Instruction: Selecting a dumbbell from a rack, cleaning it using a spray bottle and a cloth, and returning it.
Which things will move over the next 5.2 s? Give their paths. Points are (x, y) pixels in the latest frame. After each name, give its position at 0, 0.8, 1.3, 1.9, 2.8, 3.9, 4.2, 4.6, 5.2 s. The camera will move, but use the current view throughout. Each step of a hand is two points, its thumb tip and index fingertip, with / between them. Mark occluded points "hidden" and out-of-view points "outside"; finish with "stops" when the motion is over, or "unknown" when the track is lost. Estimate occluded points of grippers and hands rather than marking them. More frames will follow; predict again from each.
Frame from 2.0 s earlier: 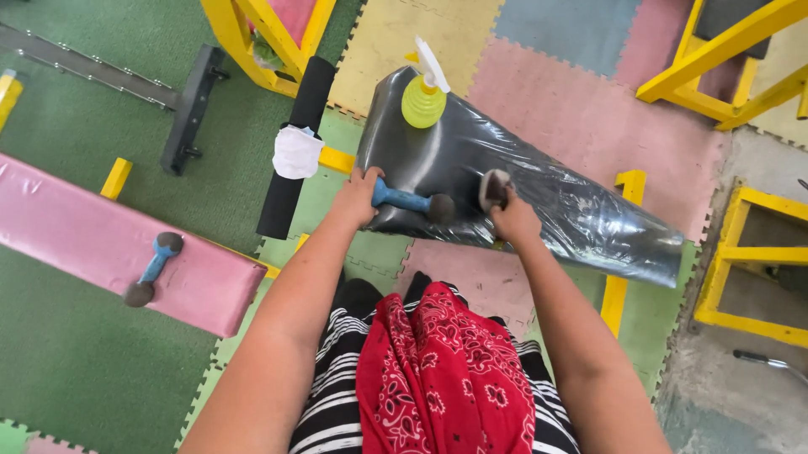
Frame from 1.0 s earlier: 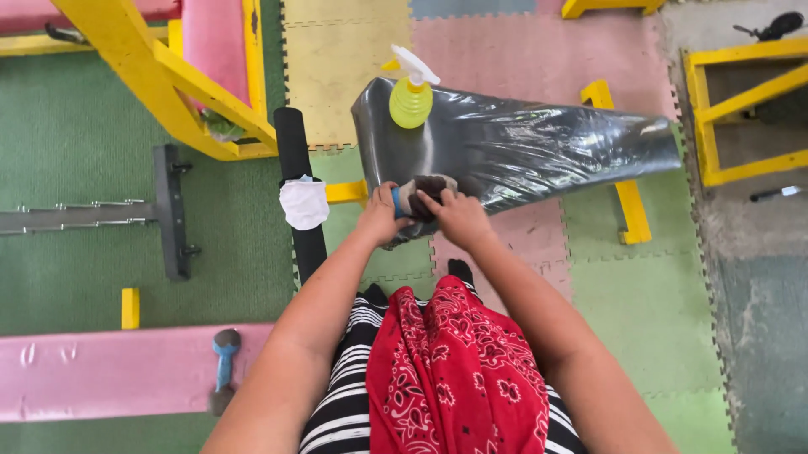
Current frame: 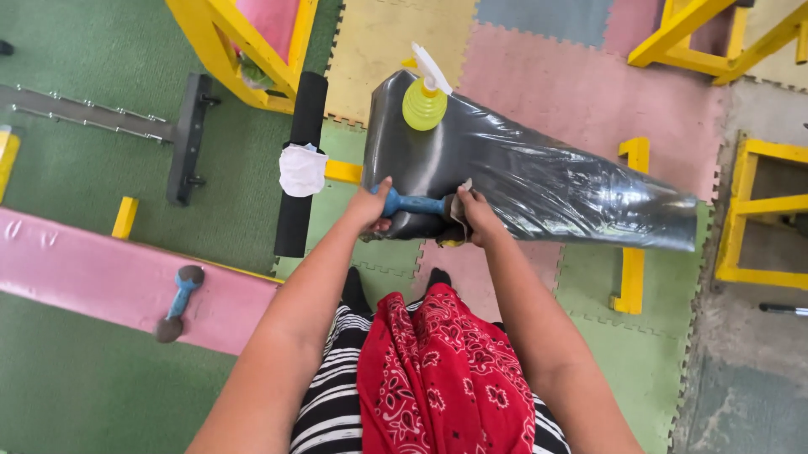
blue dumbbell with one worn dark end: (422, 206) (427, 205) (426, 208) (416, 207) (399, 212) (403, 206) (405, 203) (405, 209) (407, 214)
brown and beige cloth: (457, 217) (482, 205) (389, 191) (446, 201) (417, 208) (412, 199) (417, 191) (423, 178) (409, 184)
left hand: (390, 178)/(376, 189) (399, 213)/(383, 181) (392, 218)/(394, 187) (395, 222)/(386, 183) (387, 229)/(386, 190) (395, 225)/(391, 183) (397, 220)/(391, 181) (393, 224)/(391, 184) (391, 233)/(389, 192)
right hand: (461, 188)/(461, 188) (481, 189)/(486, 185) (384, 214)/(366, 178) (462, 226)/(439, 200) (418, 255)/(414, 204) (410, 200)/(419, 193) (416, 181)/(426, 187) (436, 169)/(433, 174) (404, 195)/(406, 183)

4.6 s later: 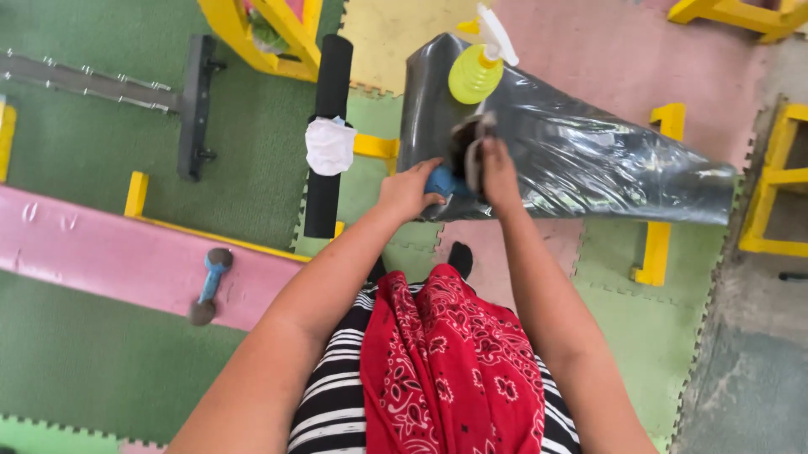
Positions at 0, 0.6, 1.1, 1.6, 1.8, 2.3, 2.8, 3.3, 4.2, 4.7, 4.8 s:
blue dumbbell with one worn dark end: (456, 187) (458, 192) (468, 196) (476, 193) (471, 193) (480, 172) (495, 183) (483, 179) (463, 174) (490, 180) (489, 180)
brown and beige cloth: (472, 151) (460, 158) (503, 194) (521, 196) (522, 199) (534, 172) (550, 148) (480, 170) (482, 178) (451, 171) (453, 171)
left hand: (442, 202)/(440, 159) (441, 212)/(438, 168) (440, 213)/(439, 167) (451, 200)/(439, 163) (458, 169)/(414, 170) (459, 170)/(430, 150) (463, 201)/(457, 162) (460, 196)/(445, 152) (452, 193)/(448, 151) (440, 200)/(437, 178) (445, 201)/(438, 167)
right hand: (488, 142)/(482, 146) (455, 171)/(456, 158) (501, 207)/(504, 191) (519, 186)/(534, 180) (521, 186)/(512, 189) (528, 169)/(529, 161) (548, 161)/(553, 142) (479, 190)/(476, 155) (481, 177)/(492, 166) (455, 175)/(467, 158) (459, 172)/(470, 161)

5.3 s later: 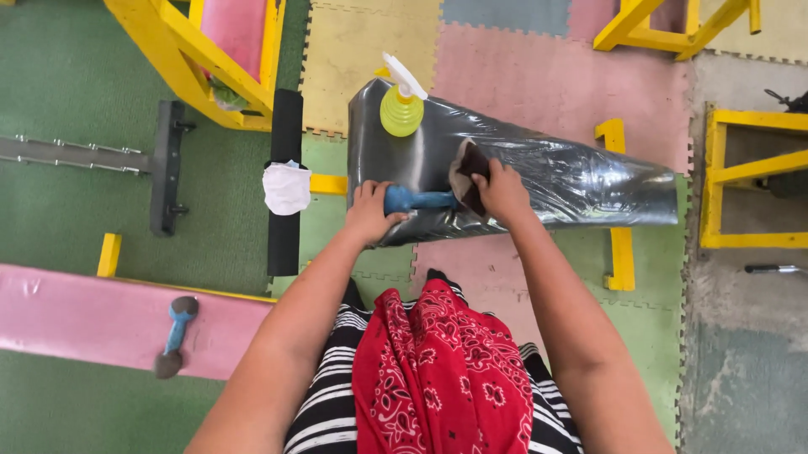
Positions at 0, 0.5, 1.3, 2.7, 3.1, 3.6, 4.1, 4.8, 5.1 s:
blue dumbbell with one worn dark end: (431, 199) (422, 199) (428, 202) (418, 216) (423, 287) (449, 354) outside outside outside
brown and beige cloth: (470, 178) (447, 201) (454, 190) (416, 156) (416, 156) (416, 156) (416, 156) hidden hidden
left hand: (406, 218)/(390, 182) (405, 216)/(387, 183) (404, 224)/(389, 185) (389, 231)/(398, 195) (395, 270)/(426, 261) (424, 327)/(463, 328) outside outside outside
right hand: (470, 176)/(485, 169) (441, 202)/(451, 185) (447, 184)/(467, 170) (437, 218)/(432, 204) (419, 299)/(432, 281) (439, 370)/(454, 357) outside outside outside

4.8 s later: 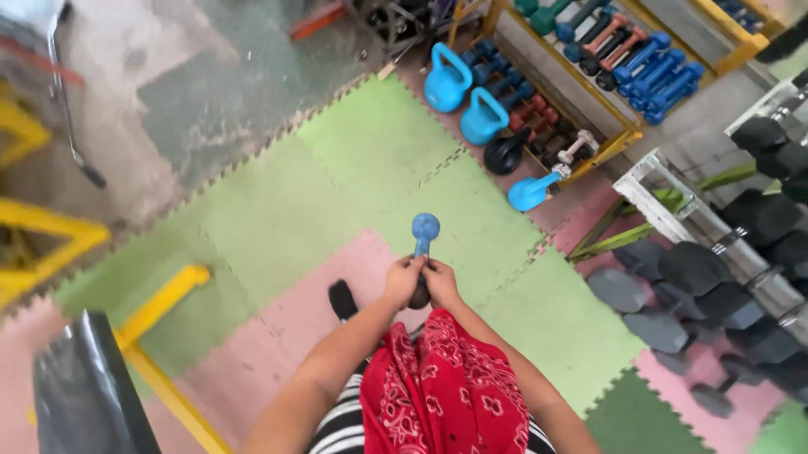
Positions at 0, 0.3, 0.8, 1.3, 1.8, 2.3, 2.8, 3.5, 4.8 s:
blue dumbbell with one worn dark end: (422, 256) (386, 219) (355, 175) (346, 116) (382, 76) (391, 34) outside outside outside
left hand: (422, 257)/(421, 257) (391, 221)/(394, 227) (363, 180)/(368, 184) (349, 129)/(351, 134) (382, 92)/(380, 95) (394, 54)/(393, 62) (379, 4)/(379, 16) outside outside
right hand: (419, 260)/(414, 258) (389, 229)/(387, 229) (363, 192)/(363, 190) (350, 143)/(348, 145) (381, 108)/(377, 111) (391, 73)/(388, 76) (377, 27)/(376, 31) (389, 3)/(387, 11) outside

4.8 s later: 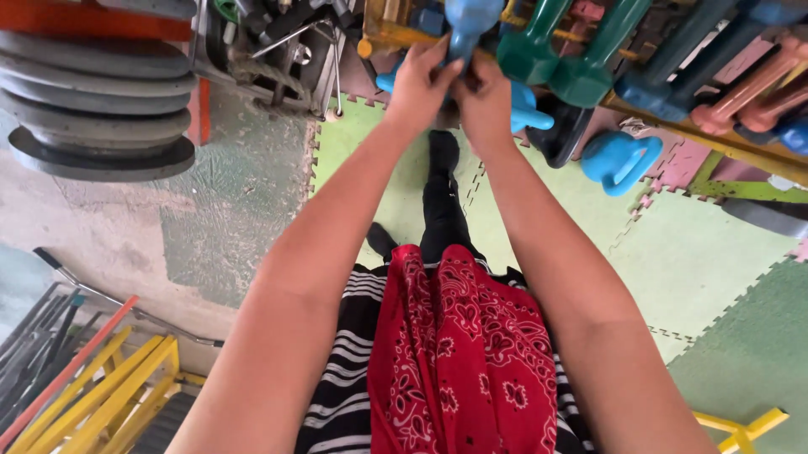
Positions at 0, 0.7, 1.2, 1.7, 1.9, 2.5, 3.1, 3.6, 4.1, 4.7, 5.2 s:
blue dumbbell with one worn dark end: (460, 53) outside outside outside outside outside outside stops
left hand: (459, 65)/(453, 33) outside outside outside outside (453, 86)/(471, 33) (411, 160)/(437, 115) (392, 183)/(407, 142) (357, 207)/(369, 172) (347, 226)/(355, 192) (392, 254)/(401, 221)
right hand: (450, 83)/(458, 72) (483, 8)/outside outside (493, 4)/outside (488, 9)/outside (462, 90)/(474, 40) (425, 163)/(440, 120) (400, 187)/(415, 145) (354, 222)/(383, 185) (345, 235)/(379, 202) (394, 264)/(431, 230)

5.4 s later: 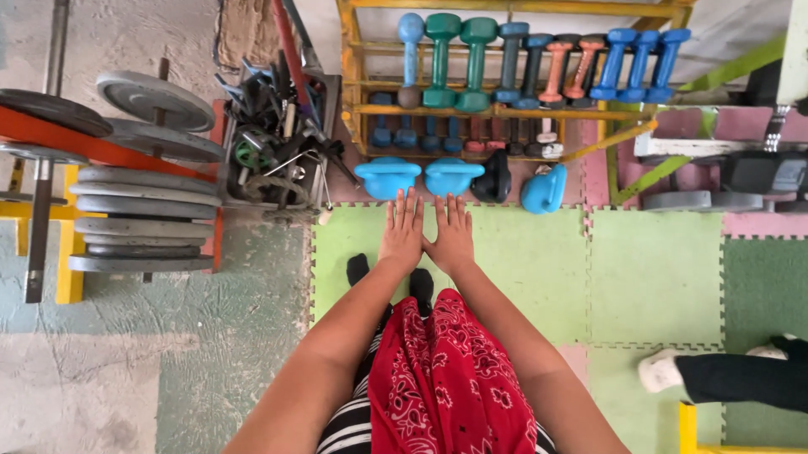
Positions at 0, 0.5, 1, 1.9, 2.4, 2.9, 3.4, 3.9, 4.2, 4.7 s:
left hand: (418, 233)/(418, 197) (391, 245)/(392, 206) (283, 265)/(261, 233) (451, 234)/(459, 197) (542, 251)/(574, 228) (558, 286)/(602, 286) (579, 361)/(624, 374) outside outside outside
right hand: (418, 237)/(440, 197) (394, 246)/(417, 206) (284, 269)/(281, 222) (451, 237)/(481, 201) (535, 257)/(583, 248) (544, 285)/(591, 312) (574, 359)/(615, 399) outside outside outside

